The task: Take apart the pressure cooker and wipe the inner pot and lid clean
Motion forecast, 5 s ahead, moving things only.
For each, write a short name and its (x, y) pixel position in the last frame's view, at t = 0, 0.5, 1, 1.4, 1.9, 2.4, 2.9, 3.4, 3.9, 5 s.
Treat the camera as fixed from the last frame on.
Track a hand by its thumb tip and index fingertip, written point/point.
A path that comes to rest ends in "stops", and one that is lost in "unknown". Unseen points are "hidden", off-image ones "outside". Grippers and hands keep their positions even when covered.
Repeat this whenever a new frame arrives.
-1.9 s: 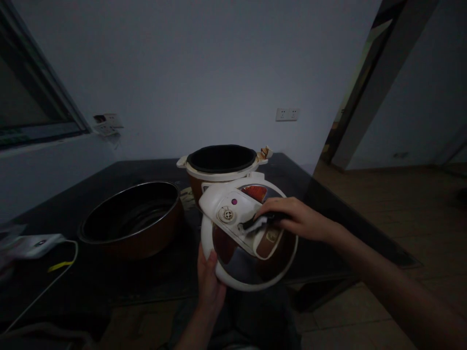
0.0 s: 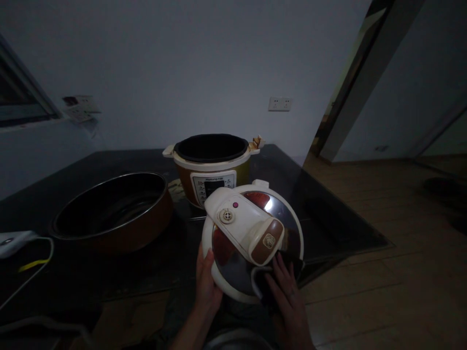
black cleaning cloth: (274, 279) (233, 261) (227, 259) (284, 268) (277, 212) (282, 229) (248, 258) (261, 225) (258, 269) (288, 238)
right hand: (275, 300)/(264, 274) (242, 277)/(231, 248) (243, 274)/(226, 245) (296, 281)/(283, 255) (284, 212)/(274, 207) (290, 240)/(277, 222) (245, 281)/(228, 270) (265, 242)/(251, 225) (258, 288)/(242, 281) (287, 255)/(281, 238)

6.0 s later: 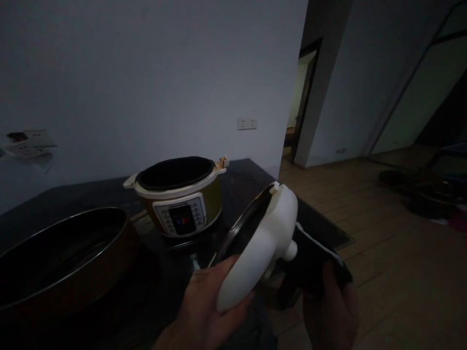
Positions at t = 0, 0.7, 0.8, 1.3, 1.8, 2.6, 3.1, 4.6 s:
round pressure cooker lid with white rim: (255, 243) (255, 244) (257, 244) (257, 238) (261, 233) (259, 215) stops
black cleaning cloth: (312, 264) (315, 273) (316, 274) (328, 268) (332, 270) (311, 257) (310, 259) hidden
left hand: (246, 287)/(245, 260) (260, 284)/(278, 264) (260, 283)/(277, 263) (264, 272)/(280, 261) (275, 268)/(288, 263) (257, 239)/(269, 233) (257, 239)/(265, 229) (215, 225)/(225, 218)
right hand: (311, 267)/(312, 254) (316, 247)/(309, 245) (316, 247)/(309, 247) (326, 247)/(320, 246) (331, 243)/(324, 235) (299, 239)/(303, 231) (300, 236)/(303, 230) unknown

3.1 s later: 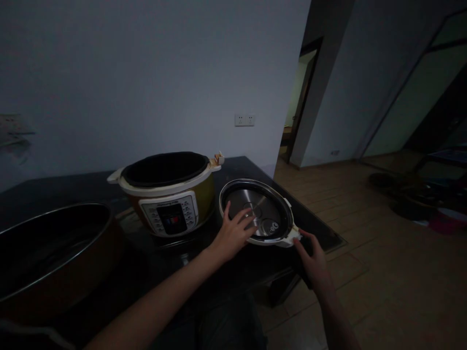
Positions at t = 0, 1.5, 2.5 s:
black cleaning cloth: (303, 261) hidden (198, 169)
left hand: (250, 239)/(258, 230) (207, 226)/(217, 219) (143, 203)/(137, 180)

